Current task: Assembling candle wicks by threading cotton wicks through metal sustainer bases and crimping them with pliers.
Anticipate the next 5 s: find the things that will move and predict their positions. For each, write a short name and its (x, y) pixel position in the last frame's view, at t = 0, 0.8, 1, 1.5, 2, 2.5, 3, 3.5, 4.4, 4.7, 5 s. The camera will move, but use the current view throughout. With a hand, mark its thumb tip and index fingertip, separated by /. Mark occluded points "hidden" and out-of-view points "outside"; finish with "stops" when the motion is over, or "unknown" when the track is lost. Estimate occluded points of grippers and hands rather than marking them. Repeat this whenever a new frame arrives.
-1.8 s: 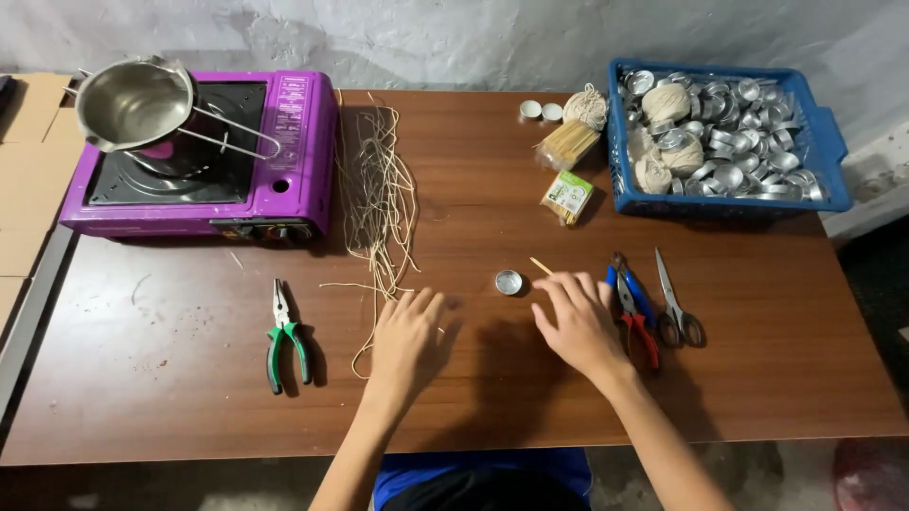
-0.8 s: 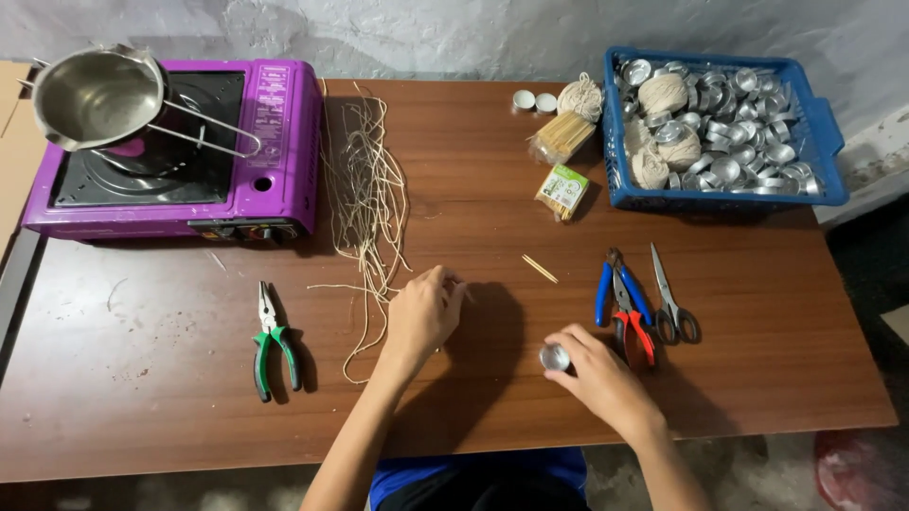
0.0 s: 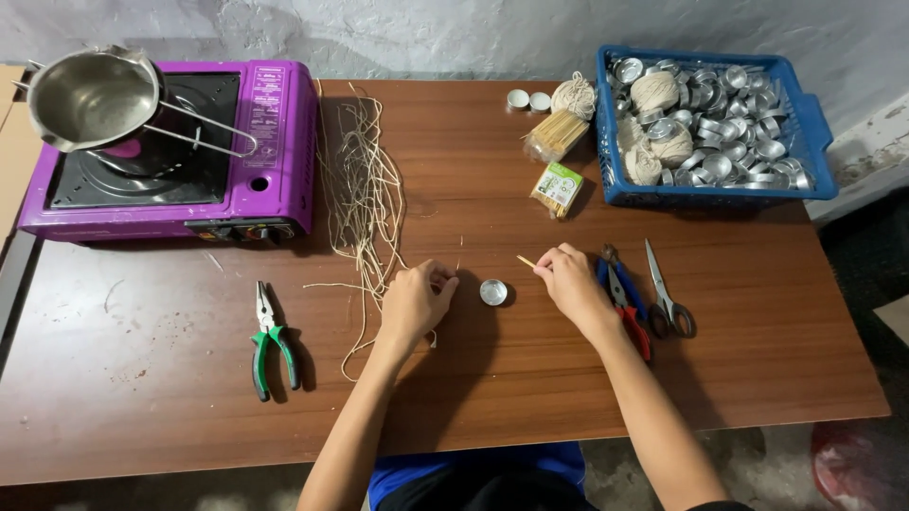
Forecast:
thin wooden sticks: (534, 265) (523, 255) (514, 243) (500, 247) (505, 242) (498, 249) (504, 242) (500, 242) stops
left hand: (455, 284)/(449, 280) (480, 249)/(490, 249) (483, 237)/(501, 239) (489, 241)/(495, 239) (485, 243)/(491, 228) (490, 243)/(495, 241) (473, 243)/(480, 239) (481, 246)/(486, 237) (495, 244)/(499, 245) stops
right hand: (537, 271)/(541, 269) (524, 261)/(524, 254) (520, 248)/(516, 238) (505, 255)/(499, 246) (514, 246)/(504, 240) (501, 255)/(490, 249) (513, 245)/(504, 238) (507, 250)/(498, 237) (505, 251)/(497, 243) stops

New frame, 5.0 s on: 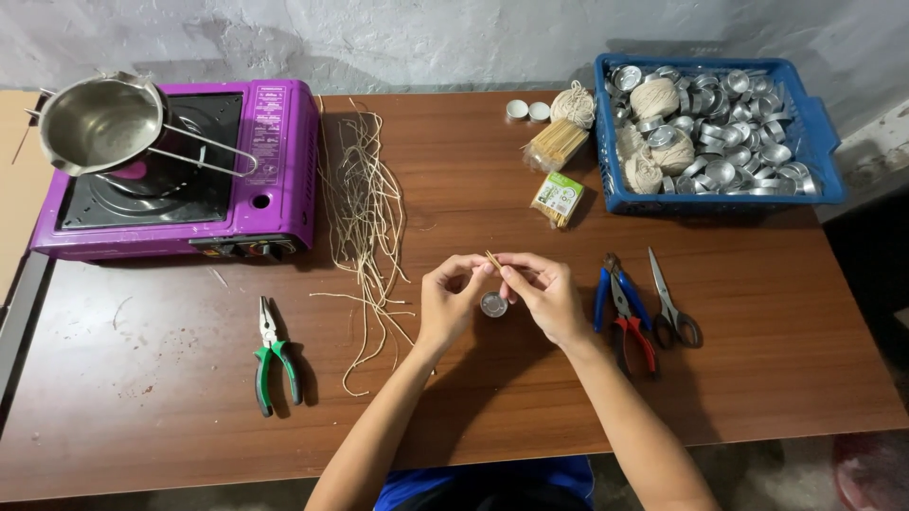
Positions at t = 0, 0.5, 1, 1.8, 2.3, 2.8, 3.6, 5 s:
thin wooden sticks: (496, 263) (494, 267) (488, 262) (498, 259) (486, 285) (493, 266) (497, 270) (503, 263)
left hand: (490, 264)/(490, 261) (492, 258)/(488, 260) (486, 261)/(490, 263) (484, 279)/(480, 280) (482, 277)/(483, 275) (481, 287)/(474, 293) (494, 283)/(489, 286) (490, 276)/(478, 259)
right hand: (503, 270)/(494, 258) (504, 266)/(485, 258) (495, 270)/(488, 260) (499, 260)/(495, 259) (488, 281)/(487, 286) (497, 263)/(494, 264) (499, 269)/(500, 273) (503, 264)/(502, 260)

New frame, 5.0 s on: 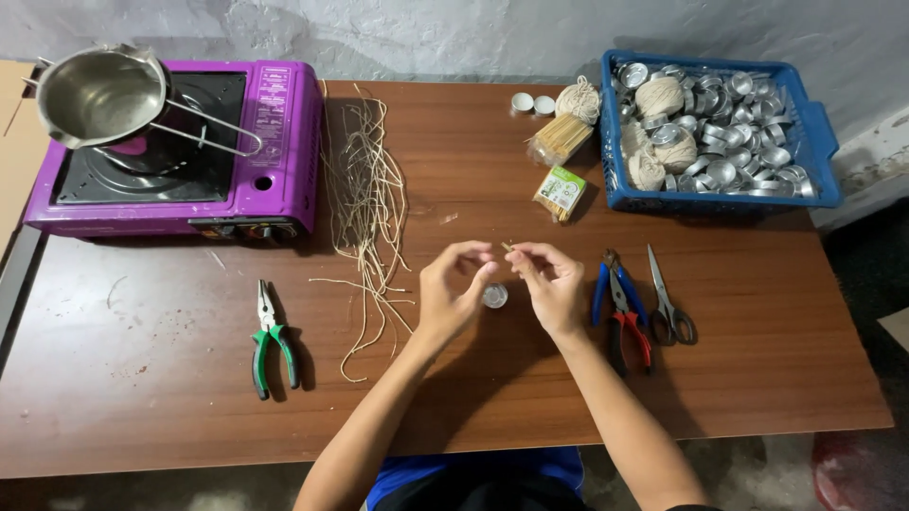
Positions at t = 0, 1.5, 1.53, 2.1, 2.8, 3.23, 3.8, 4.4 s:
thin wooden sticks: (511, 251) (494, 268) (492, 269) (495, 277) (489, 266) (485, 263) (490, 267) (488, 271)
blue-handled wire cutters: (615, 284) (615, 284) (615, 284) (616, 277) (524, 303) (519, 302) (514, 298) (507, 298)
left hand: (498, 263)/(487, 246) (480, 260)/(483, 258) (479, 260)/(482, 259) (489, 267)/(496, 263) (487, 260)/(489, 255) (485, 256)/(487, 253) (489, 258)/(490, 255) (489, 260)/(492, 261)
right hand: (511, 252)/(511, 248) (542, 286)/(552, 269) (557, 290)/(569, 274) (594, 286)/(633, 276) (529, 303)/(499, 305) (521, 304)/(496, 306) (515, 300)/(497, 311) (507, 293)/(495, 321)

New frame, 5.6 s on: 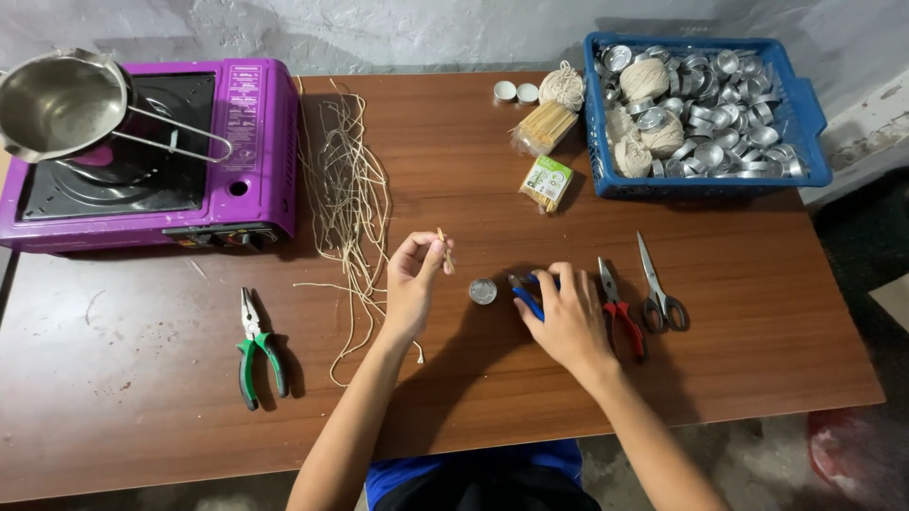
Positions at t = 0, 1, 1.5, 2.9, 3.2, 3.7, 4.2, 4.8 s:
thin wooden sticks: (445, 250) (448, 300) (443, 293) (437, 296) (451, 273) (471, 258) (464, 257) (457, 258)
blue-handled wire cutters: (528, 297) (537, 333) stops
left hand: (441, 242)/(445, 239) (442, 298)/(437, 289) (459, 301)/(453, 293) (368, 297)/(356, 288) (457, 282)/(456, 271) (477, 264)/(474, 256) (472, 259)/(470, 256) (464, 259)/(461, 261)
right hand: (520, 302)/(539, 278) (563, 248)/(573, 247) (544, 256)/(544, 260) (448, 300)/(452, 292) (466, 284)/(465, 268) (483, 267)/(482, 254) (480, 260)/(477, 257) (476, 264)/(471, 259)

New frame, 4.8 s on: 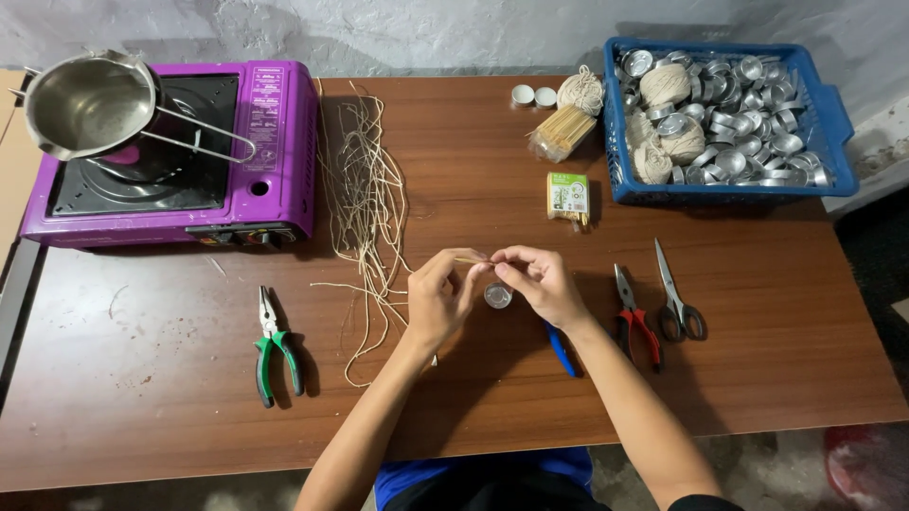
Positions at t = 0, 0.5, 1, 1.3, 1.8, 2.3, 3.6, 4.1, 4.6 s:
thin wooden sticks: (476, 261) (482, 266) (482, 264) (477, 261) (482, 267) (477, 262) (485, 281) (484, 295) (486, 276)
left hand: (484, 262)/(480, 264) (487, 269)/(488, 270) (491, 267)/(488, 268) (488, 265)/(484, 266) (492, 272)/(486, 269) (489, 258)/(488, 263) (478, 270)/(483, 288) (476, 275)/(479, 296) (492, 277)/(487, 281)
right hand: (495, 267)/(490, 262) (492, 275)/(488, 267) (497, 271)/(492, 268) (496, 267)/(489, 269) (495, 275)/(491, 283) (492, 268)/(493, 264) (492, 280)/(490, 284) (485, 301)/(485, 298) (500, 285)/(498, 279)

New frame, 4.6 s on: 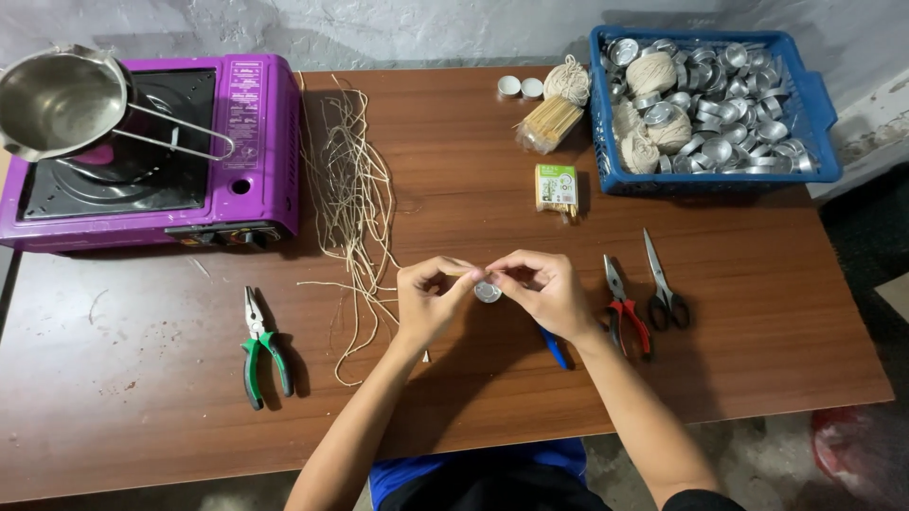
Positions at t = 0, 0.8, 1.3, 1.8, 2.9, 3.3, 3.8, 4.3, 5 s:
thin wooden sticks: (474, 271) (461, 259) (453, 256) (459, 252) (467, 257) stops
red-and-black needle-nose pliers: (621, 302) (621, 302) (621, 303) (630, 287) (502, 298) stops
left hand: (481, 271)/(476, 276) (465, 259)/(457, 259) (453, 255)/(434, 257) (454, 253)/(449, 246) (460, 258)/(463, 266) (462, 259)/(465, 265) stops
right hand: (489, 279)/(486, 273) (541, 291)/(545, 270) (605, 338)/(630, 336) (636, 304)/(619, 307) (507, 318)/(504, 311) (508, 318)/(511, 313) (509, 319)/(514, 323) (511, 319)/(515, 309) (510, 319)/(519, 314)

